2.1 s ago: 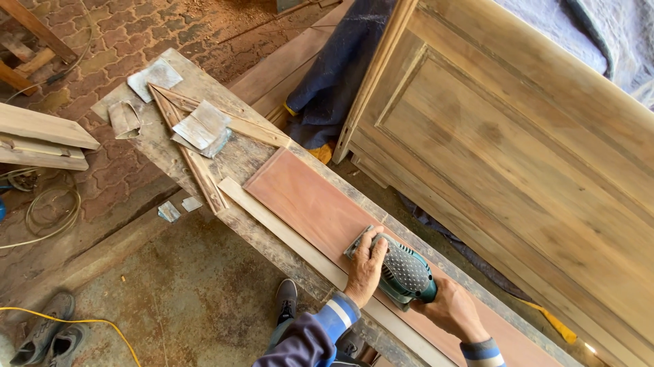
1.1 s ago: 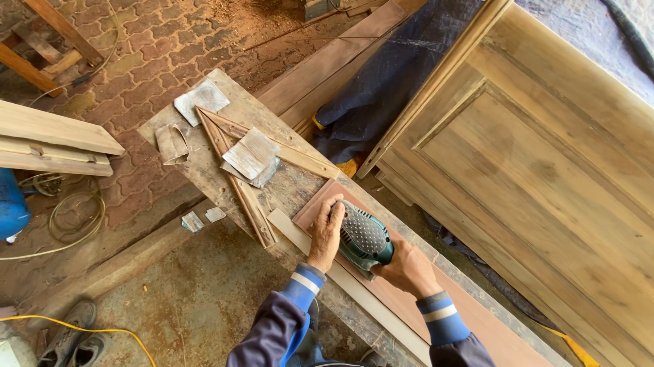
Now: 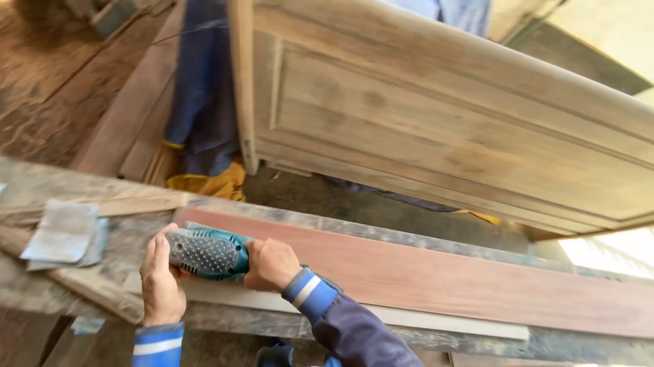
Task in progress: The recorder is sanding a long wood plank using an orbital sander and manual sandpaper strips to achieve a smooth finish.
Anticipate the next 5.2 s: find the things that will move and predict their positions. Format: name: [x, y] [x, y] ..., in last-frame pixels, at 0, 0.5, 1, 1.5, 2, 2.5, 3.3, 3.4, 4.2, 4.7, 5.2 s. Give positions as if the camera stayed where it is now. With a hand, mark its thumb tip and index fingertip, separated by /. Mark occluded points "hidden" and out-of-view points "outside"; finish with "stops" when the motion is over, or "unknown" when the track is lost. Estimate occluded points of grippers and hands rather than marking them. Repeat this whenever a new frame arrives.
teal and grey orbital sander: [206, 254] [455, 260] [553, 283] [552, 283] [525, 276] [490, 260] [418, 235] [405, 234] [280, 226] [211, 196] [188, 194]
left hand: [158, 238]/[174, 226] [434, 237]/[435, 234] [565, 267]/[542, 259] [549, 269]/[536, 258] [515, 261]/[505, 251] [477, 247]/[469, 236] [401, 222]/[390, 211] [386, 220]/[375, 209] [245, 206]/[247, 197] [172, 176]/[179, 167] [141, 173]/[158, 164]
right hand: [250, 271]/[252, 258] [469, 286]/[473, 273] [570, 309]/[566, 291] [571, 309]/[571, 293] [549, 299]/[547, 285] [517, 282]/[516, 266] [445, 256]/[443, 238] [431, 253]/[430, 236] [305, 249]/[310, 230] [236, 222]/[244, 205] [218, 217]/[224, 200]

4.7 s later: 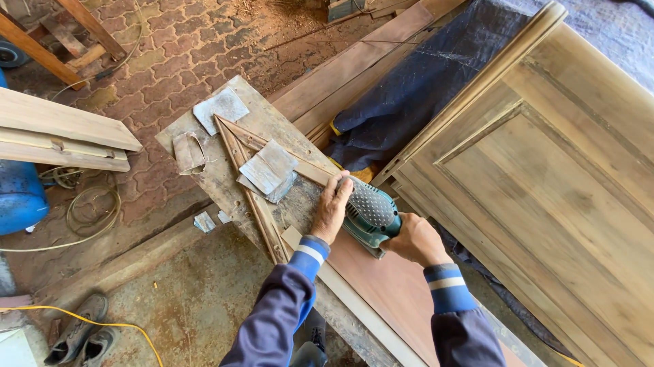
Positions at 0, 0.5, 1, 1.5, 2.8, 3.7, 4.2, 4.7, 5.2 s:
teal and grey orbital sander: [368, 210] [384, 191] [558, 340] outside outside [499, 297] [460, 238] [486, 234] [504, 298]
left hand: [347, 180]/[348, 172] [330, 169]/[339, 164] [501, 297]/[502, 289] outside [589, 352]/[569, 340] [459, 252]/[461, 249] [398, 206]/[406, 208] [306, 184]/[314, 186] [332, 201]/[347, 210]
right hand: [382, 244]/[390, 230] [369, 233]/[376, 219] outside/[525, 360] outside outside [482, 327]/[487, 319] [433, 278]/[437, 264] [377, 254]/[380, 240] [404, 298]/[408, 293]

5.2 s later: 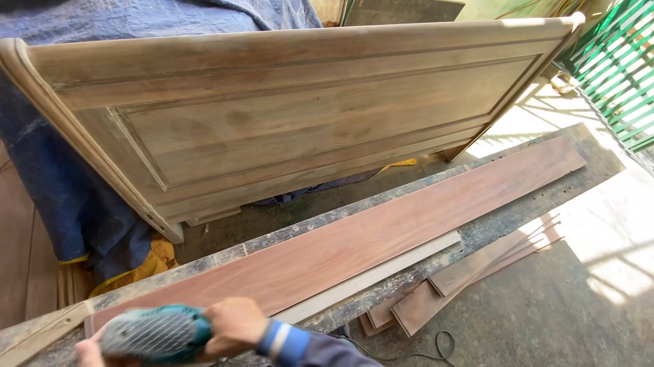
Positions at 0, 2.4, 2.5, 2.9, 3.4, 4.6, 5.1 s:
teal and grey orbital sander: [155, 333] [488, 194] stops
whitish folded sandpaper: hidden hidden [201, 337] [307, 321] [375, 267] [346, 272] [346, 266]
grey-blue worn sandpaper: hidden hidden hidden [307, 357] [253, 296] [259, 323] [254, 319]
right hand: [201, 347]/[212, 331] [210, 314]/[226, 274] [209, 340]/[218, 291] [313, 305]/[317, 292] [377, 271]/[383, 268] [340, 307]/[339, 294] [339, 300]/[337, 280]

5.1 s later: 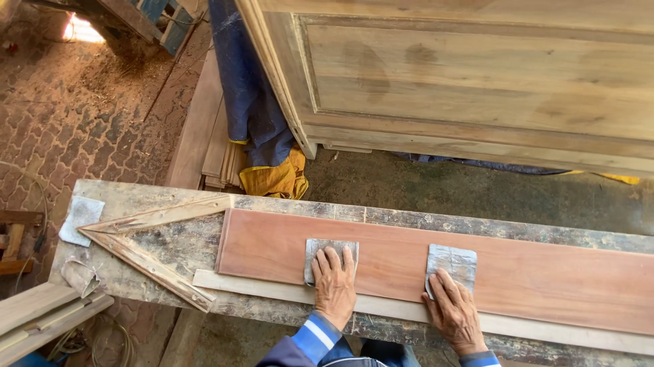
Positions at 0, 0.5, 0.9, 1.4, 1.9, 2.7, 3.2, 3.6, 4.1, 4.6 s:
whitish folded sandpaper: [452, 271] [459, 280] [616, 319] [615, 328] [613, 323] [627, 329] [567, 293] [535, 287] [524, 282] [562, 298]
grey-blue worn sandpaper: [331, 262] [296, 280] [294, 284] [330, 262] [444, 302] [401, 305] [354, 281] [323, 259] [325, 262] [328, 258]
left hand: [340, 272]/[342, 247] [312, 309]/[318, 288] [312, 315]/[314, 279] [344, 294]/[348, 267] [441, 322]/[457, 303] [391, 314]/[414, 304] [345, 299]/[364, 280] [314, 275]/[336, 262] [316, 278]/[332, 264] [319, 274]/[336, 260]
right hand: [424, 297]/[432, 277] [442, 298]/[450, 267] [555, 320]/[562, 300] [564, 326]/[576, 311] [574, 326]/[588, 315] [583, 329]/[601, 317] [520, 298]/[534, 285] [513, 296]/[514, 288] [504, 285]/[503, 284] [532, 293]/[535, 297]

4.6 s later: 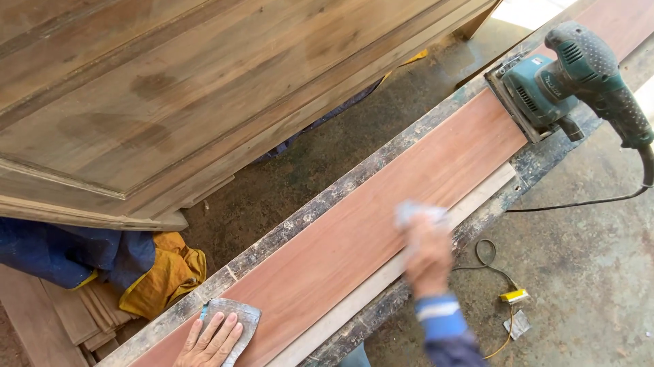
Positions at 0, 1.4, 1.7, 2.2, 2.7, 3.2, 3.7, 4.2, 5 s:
whitish folded sandpaper: [421, 218] [348, 287] [488, 205] [494, 172] [432, 192] [398, 211] [397, 215] [398, 218] [476, 190]
grey-blue worn sandpaper: [229, 328] [253, 328] [403, 256] [341, 292] [274, 334] [274, 333] [269, 334] [268, 333] [407, 223]
left hand: [231, 352]/[237, 326] [263, 345]/[267, 320] [390, 281]/[406, 258] [331, 317]/[346, 293] [279, 353]/[282, 325] [280, 353]/[283, 324] [276, 355]/[279, 324] [274, 356]/[277, 323] [397, 248]/[411, 225]
right hand: [401, 230]/[406, 229] [356, 288]/[356, 273] [472, 218]/[477, 202] [477, 190]/[482, 175] [429, 214]/[425, 193] [398, 233]/[396, 209] [388, 243]/[380, 224] [399, 235]/[398, 214] [463, 204]/[467, 187]

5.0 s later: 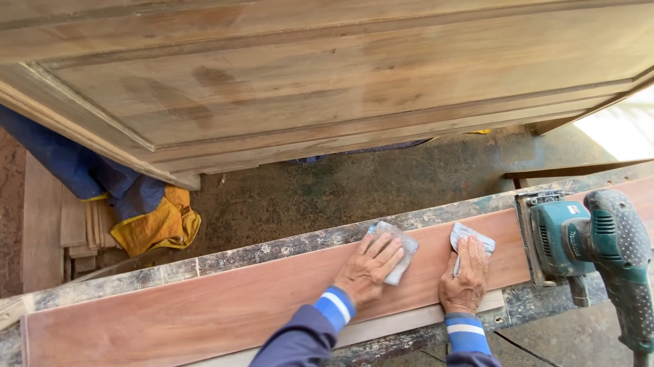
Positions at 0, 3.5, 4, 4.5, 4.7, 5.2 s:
whitish folded sandpaper: [471, 243] [425, 291] [419, 291] [434, 285] [495, 253] [452, 272]
grey-blue worn sandpaper: [390, 251] hidden hidden [227, 292] stops
right hand: [454, 252]/[463, 237] [427, 297]/[431, 282] [424, 292]/[427, 281] [432, 292]/[432, 276] [466, 267]/[474, 253] [428, 282]/[440, 268]

